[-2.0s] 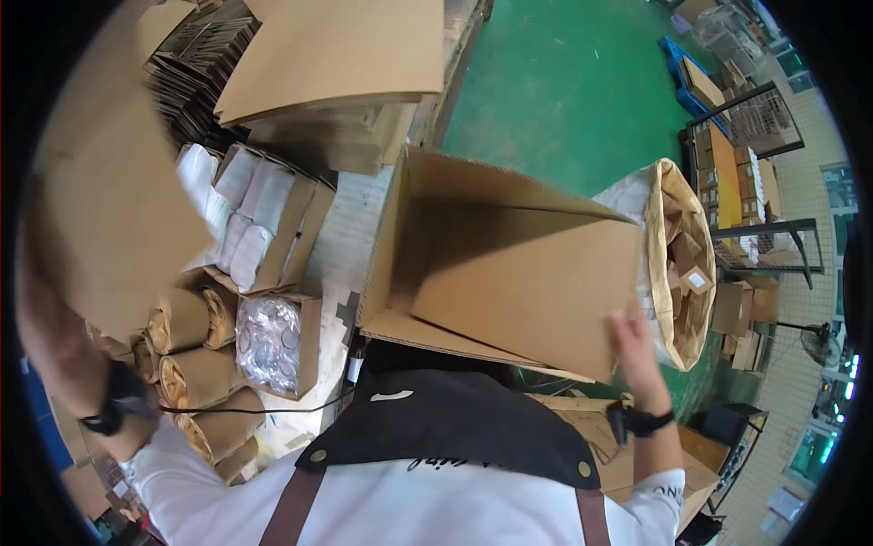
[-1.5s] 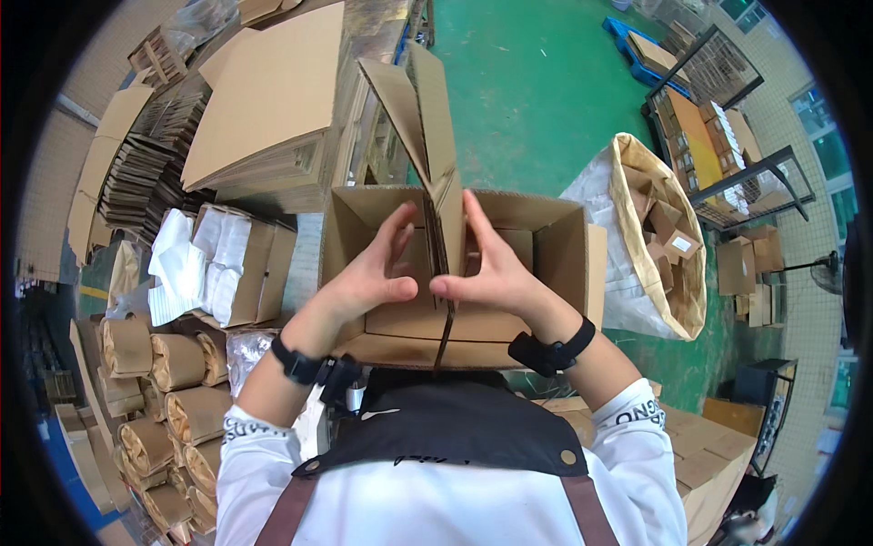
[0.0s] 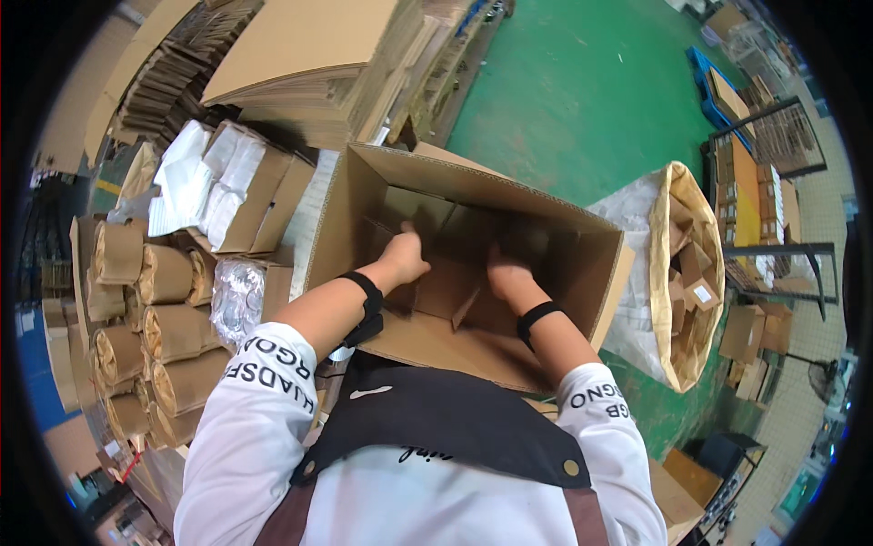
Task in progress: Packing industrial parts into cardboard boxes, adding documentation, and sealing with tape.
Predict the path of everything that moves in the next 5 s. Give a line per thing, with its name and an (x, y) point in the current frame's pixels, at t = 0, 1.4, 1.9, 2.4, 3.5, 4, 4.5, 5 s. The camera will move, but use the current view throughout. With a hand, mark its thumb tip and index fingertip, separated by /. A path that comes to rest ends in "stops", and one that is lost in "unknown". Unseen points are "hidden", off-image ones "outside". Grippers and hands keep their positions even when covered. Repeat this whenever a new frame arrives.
cardboard grid divider: (457, 266) hidden (479, 271) stops
brown paper-wrapped cylinder: hidden (168, 321) (172, 344) (452, 207) (441, 208) (431, 209) stops
brown paper-wrapped cylinder: hidden (192, 384) (191, 382) (143, 388) (402, 281) (408, 274) stops
brown paper-wrapped cylinder: hidden hidden hidden (205, 372) (205, 372) (205, 372) (210, 371) (237, 395)
left hand: (424, 267)/(406, 235) (214, 400)/(199, 400) (198, 383)/(184, 388) (148, 421)/(142, 406) (403, 309)/(400, 289) (378, 313)/(381, 289) (236, 373)/(221, 372) (264, 406)/(253, 401)
right hand: (498, 271)/(495, 237) (182, 350)/(179, 339) (176, 362)/(185, 323) (457, 240)/(451, 220) (449, 241)/(439, 224) (425, 250)/(413, 229) (252, 374)/(262, 347) (122, 272)/(121, 241)

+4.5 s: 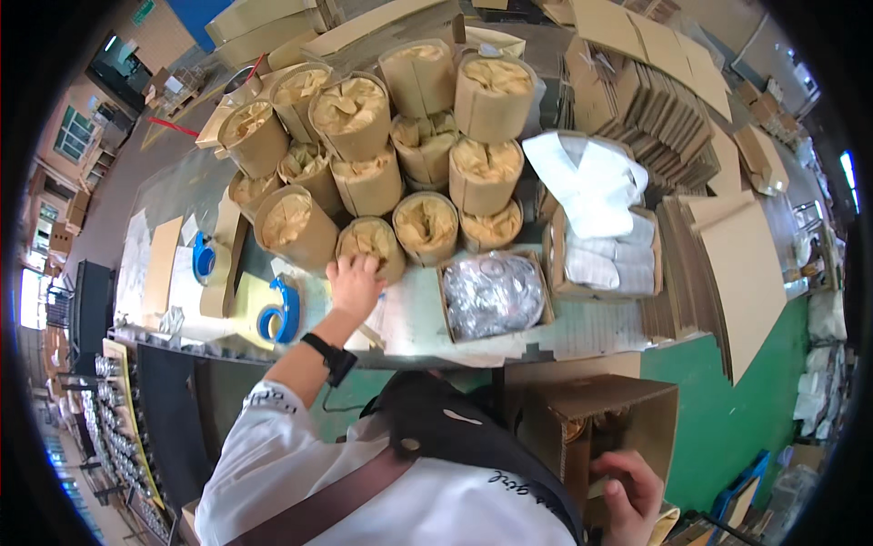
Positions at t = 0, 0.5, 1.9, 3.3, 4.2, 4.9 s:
brown paper-wrapped cylinder: (492, 96) (495, 95) (614, 462) (609, 456) stops
brown paper-wrapped cylinder: (370, 250) (363, 298) (560, 375) (587, 489) (571, 477) (571, 477)
brown paper-wrapped cylinder: (484, 173) (484, 173) (484, 173) (484, 173) (484, 173) (500, 189)
brown paper-wrapped cylinder: (426, 227) (426, 227) hidden hidden (426, 223) (379, 304)
left hand: (382, 283)/(375, 264) (370, 337)/(369, 322) (532, 410)/(535, 364) (577, 496)/(584, 481) (445, 249)/(435, 230) (371, 345)/(374, 322)
right hand: (611, 487)/(606, 462) (462, 103)/(499, 94) (604, 459)/(606, 468) (541, 512)/(537, 494) (626, 528)/(620, 502) (496, 195)/(510, 199)

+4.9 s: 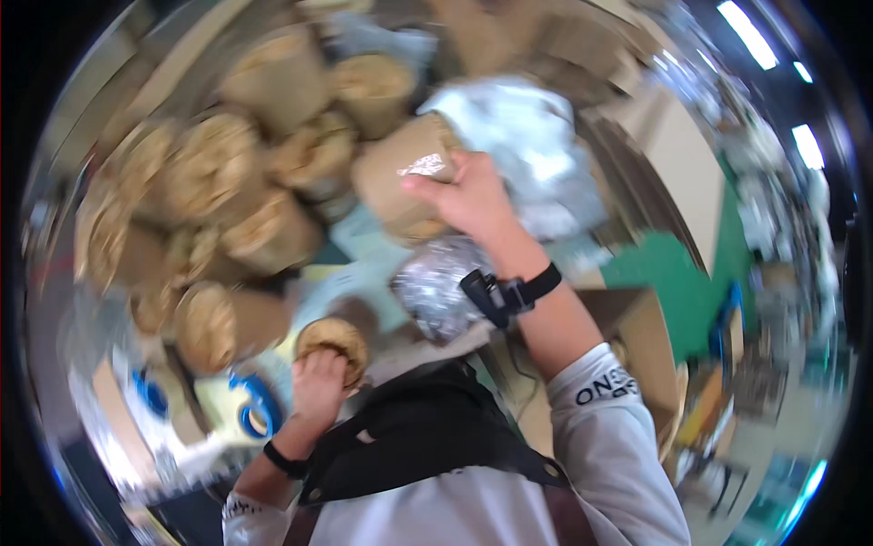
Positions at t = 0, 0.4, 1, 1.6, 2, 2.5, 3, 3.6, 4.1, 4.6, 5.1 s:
brown paper-wrapped cylinder: (409, 177) (656, 387) (634, 386) (624, 386) stops
brown paper-wrapped cylinder: (334, 345) (325, 350) (641, 382) (598, 409) (593, 416) stops
small white wrapped packet: hidden hidden hidden hidden hidden (579, 204) (579, 204) (574, 201) (665, 271) (595, 316) (601, 320)
small white wrapped packet: hidden hidden hidden hidden hidden (539, 217) (539, 217) (536, 219) (538, 226) (510, 208) (607, 363)
white printed label strip: (505, 130) (505, 130) (505, 130) (505, 130) (505, 130) (489, 123) (468, 118) stops
left hand: (353, 388)/(343, 367) (321, 358)/(308, 341) (639, 408)/(640, 379) (588, 432)/(583, 420) (573, 362)/(571, 333) (523, 179)/(512, 134) (493, 190)/(500, 167) (535, 226)/(538, 209) (528, 232)/(552, 212) (510, 234)/(523, 204) (638, 361)/(617, 362)
right hand: (409, 187)/(422, 181) (655, 397)/(653, 390) (636, 385)/(638, 378) (624, 438)/(626, 434) (615, 453)/(615, 452) (649, 338)/(641, 311) (601, 205)/(606, 196) (562, 206)/(586, 198) (666, 293)/(690, 268) (583, 322)/(593, 313) (615, 382)/(616, 353)

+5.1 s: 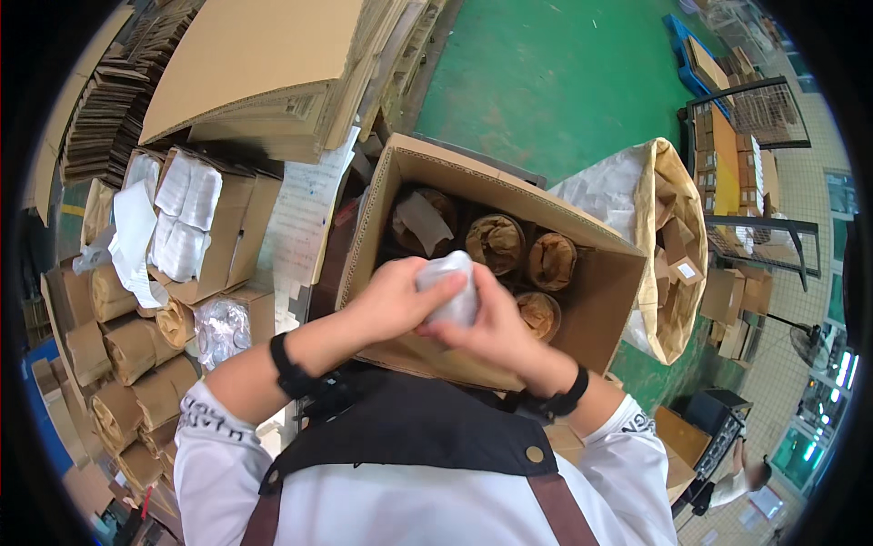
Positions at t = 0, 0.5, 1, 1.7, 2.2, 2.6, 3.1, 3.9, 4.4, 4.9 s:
small white wrapped packet: (447, 287) (469, 262) hidden hidden (496, 247) stops
small white wrapped packet: (211, 187) (211, 187) (231, 188) (274, 257) (551, 260) (555, 267) stops
small white wrapped packet: (194, 236) (194, 236) (214, 232) (193, 245) (343, 330) (423, 302) (407, 295) stops
small white wrapped packet: (183, 180) (183, 180) (183, 180) (183, 180) (183, 180) (183, 180) (183, 180) (219, 239) (482, 306) (470, 308)
small white wrapped packet: (168, 233) (168, 233) (168, 233) hidden hidden hidden (173, 227) (209, 237) (217, 311) (520, 326)
left hand: (455, 281)/(445, 287) (227, 259)/(226, 255) (227, 250)/(206, 218) (204, 250)/(192, 235) (328, 279)/(362, 300) (408, 298)/(423, 316) (182, 225)/(165, 208) (207, 226)/(204, 217) (174, 288)/(207, 264) (485, 322)/(482, 332)
right hand: (438, 330)/(447, 268) (480, 261)/(483, 249) (241, 165)/(230, 158) (321, 271)/(329, 165) (543, 256)/(558, 243) (413, 314)/(426, 287) (288, 278)/(295, 271) (264, 249)/(228, 204) (480, 305)/(485, 289) (509, 336)/(510, 309)

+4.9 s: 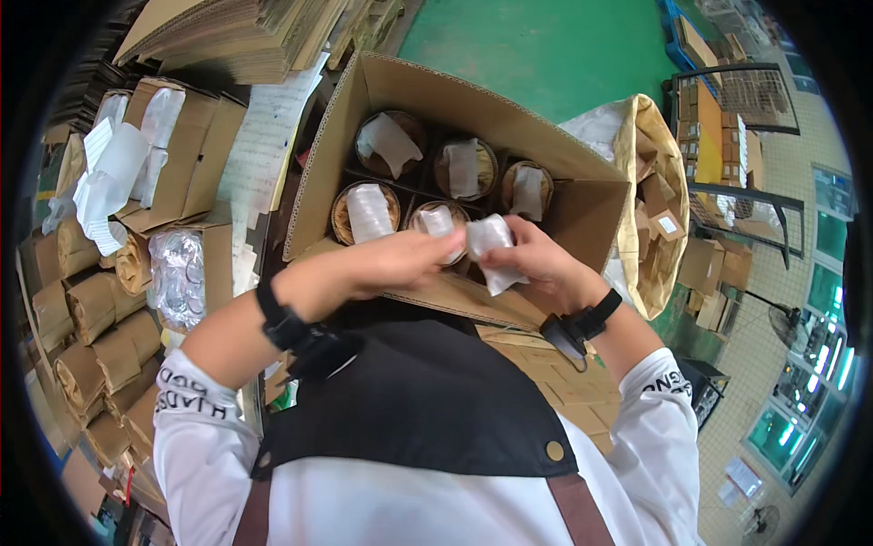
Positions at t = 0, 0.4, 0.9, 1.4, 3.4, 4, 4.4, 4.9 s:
white printed label strip: (109, 182) (108, 180) (106, 178) (91, 250) (142, 308) (150, 290) (195, 314) (214, 274)
left hand: (453, 235)/(451, 255) (233, 266)/(248, 243) (100, 202)/(91, 192) (79, 323)/(69, 288) (114, 332)/(150, 293) (132, 346)/(130, 312) (202, 366)/(182, 321) (217, 328)/(249, 296)
right hand: (481, 258)/(482, 233) (510, 252)/(522, 240) (295, 215)/(274, 161) (149, 240)/(131, 186) (154, 320)/(128, 304) (387, 199)/(381, 189) (383, 229)/(372, 190) (281, 300)/(252, 287)

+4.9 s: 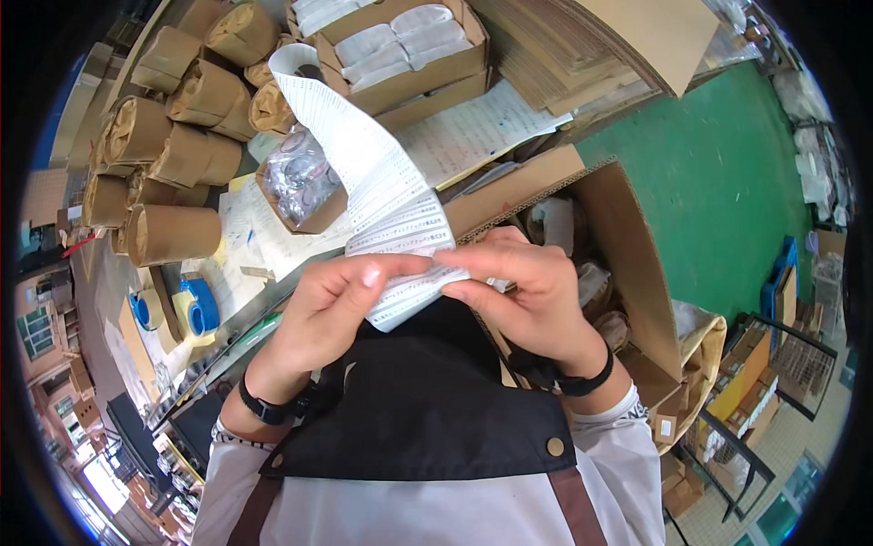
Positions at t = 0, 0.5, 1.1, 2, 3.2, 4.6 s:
white printed label strip: (389, 212) (358, 209) (368, 236) (358, 221) (352, 230) (350, 211)
left hand: (379, 268)/(416, 263) (354, 269)/(375, 250) (409, 325)/(420, 279) (372, 288)/(383, 254) (328, 275)/(369, 254) (331, 270)/(357, 247)
right hand: (452, 294)/(441, 265) (561, 222)/(565, 209) (463, 315)/(452, 266) (536, 323)/(548, 300) (590, 290)/(594, 281) (614, 340)/(615, 336)

